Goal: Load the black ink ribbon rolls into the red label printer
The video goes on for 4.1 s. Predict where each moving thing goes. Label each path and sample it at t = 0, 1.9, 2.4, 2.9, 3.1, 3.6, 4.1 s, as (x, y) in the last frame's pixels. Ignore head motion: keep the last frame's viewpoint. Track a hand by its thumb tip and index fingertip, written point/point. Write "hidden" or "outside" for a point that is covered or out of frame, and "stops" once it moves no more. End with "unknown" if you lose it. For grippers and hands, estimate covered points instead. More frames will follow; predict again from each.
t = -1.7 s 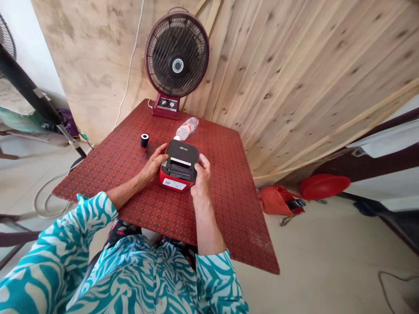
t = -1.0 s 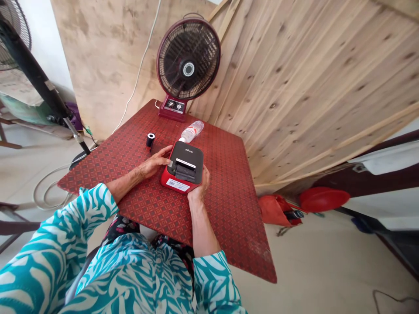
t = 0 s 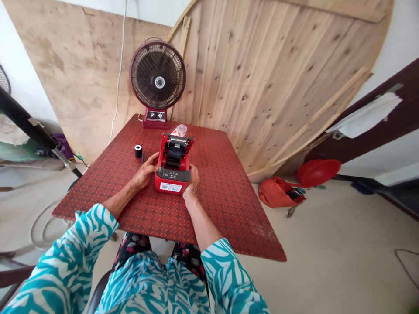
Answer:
black ink ribbon roll: (138, 151) (138, 151) (138, 151) (132, 138) (147, 144) (174, 162) (178, 162)
black ink ribbon roll: (174, 160) (133, 161) (137, 160) stops
left hand: (158, 169)/(163, 153) (135, 165)/(129, 161) (135, 151)/(133, 149) (135, 142)/(132, 138) (146, 149)/(147, 144) (173, 161)/(177, 159) (177, 163)/(178, 162)

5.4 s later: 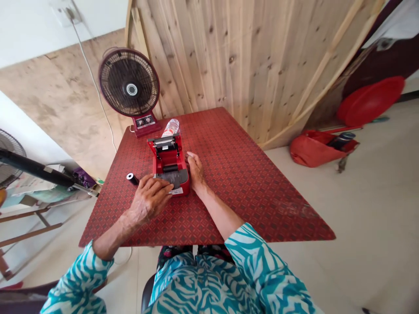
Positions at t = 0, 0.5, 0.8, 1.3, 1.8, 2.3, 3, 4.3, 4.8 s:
left hand: (169, 194)/(176, 188) (168, 196)/(176, 187) (168, 197)/(173, 188) (155, 168)/(152, 157) (154, 176)/(154, 160) (155, 177)/(155, 160) (155, 176)/(155, 163) (170, 168)/(171, 166) (171, 169)/(175, 163)
right hand: (189, 155)/(186, 151) (180, 140)/(177, 147) (183, 162)/(182, 155) (183, 162)/(183, 151) (189, 162)/(185, 157) (189, 164)/(186, 159) stops

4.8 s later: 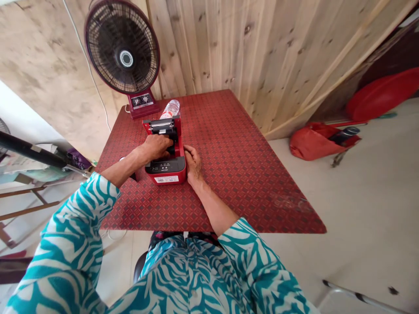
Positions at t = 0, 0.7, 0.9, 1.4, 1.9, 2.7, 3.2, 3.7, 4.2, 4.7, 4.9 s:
black ink ribbon roll: (170, 150) (167, 149) (165, 149) (137, 139) (137, 145) stops
black ink ribbon roll: (122, 160) (122, 160) (122, 160) (122, 160) (122, 160) (126, 156) (120, 150) (167, 152) stops
left hand: (166, 156)/(171, 149) (167, 154)/(172, 145) (163, 155)/(169, 146) (139, 144)/(138, 135) (134, 146)/(132, 139) (126, 159)/(130, 141) (116, 147)/(134, 134) (163, 154)/(171, 149) (168, 153)/(173, 150) (164, 159)/(166, 160) (165, 165)/(167, 164)

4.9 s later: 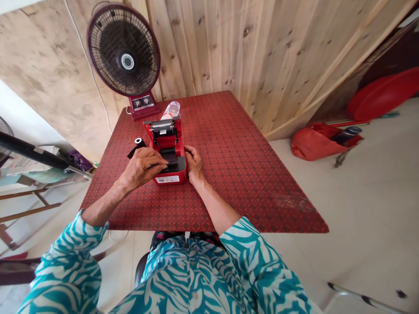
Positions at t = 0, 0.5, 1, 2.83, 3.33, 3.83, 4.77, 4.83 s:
red label printer with black lid: (167, 158) (168, 156) (166, 154) (177, 162) (169, 164) (170, 161) stops
left hand: (167, 165)/(169, 164) (161, 177)/(168, 177) (162, 183)/(170, 177) (143, 155)/(153, 152) (152, 166)/(155, 149) (153, 167)/(156, 149) (169, 157)/(177, 153) (170, 157)/(177, 153)
right hand: (185, 152)/(182, 147) (185, 153)/(182, 148) (183, 119)/(177, 120) (189, 153)/(187, 149) unknown

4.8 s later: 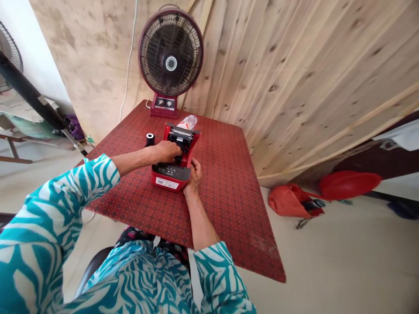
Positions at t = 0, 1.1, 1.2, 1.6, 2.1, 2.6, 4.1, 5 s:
black ink ribbon roll: (150, 140) (150, 140) (150, 140) (150, 140) (148, 139) (174, 152) (168, 154) (176, 158)
black ink ribbon roll: (177, 159) (135, 131) (135, 135) stops
left hand: (174, 161)/(180, 159) (136, 134)/(137, 129) (137, 138)/(136, 134) (140, 135)/(144, 129) (148, 140)/(151, 135) (171, 152)/(170, 145) (167, 161)/(173, 150) (175, 161)/(180, 161)

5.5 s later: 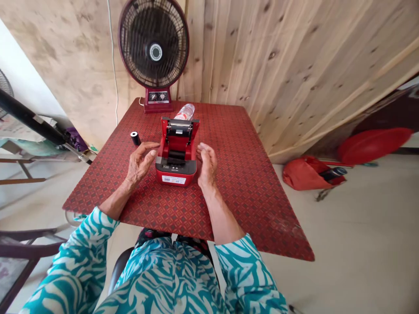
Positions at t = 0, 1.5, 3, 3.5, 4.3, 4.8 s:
left hand: (158, 153)/(162, 148) (155, 120)/(161, 113) (164, 151)/(167, 136) (160, 161)/(168, 138) (161, 162)/(167, 140) (160, 160)/(165, 153)
right hand: (202, 152)/(199, 147) (182, 177)/(179, 175) (196, 152)/(198, 145) (198, 156)/(196, 152) stops

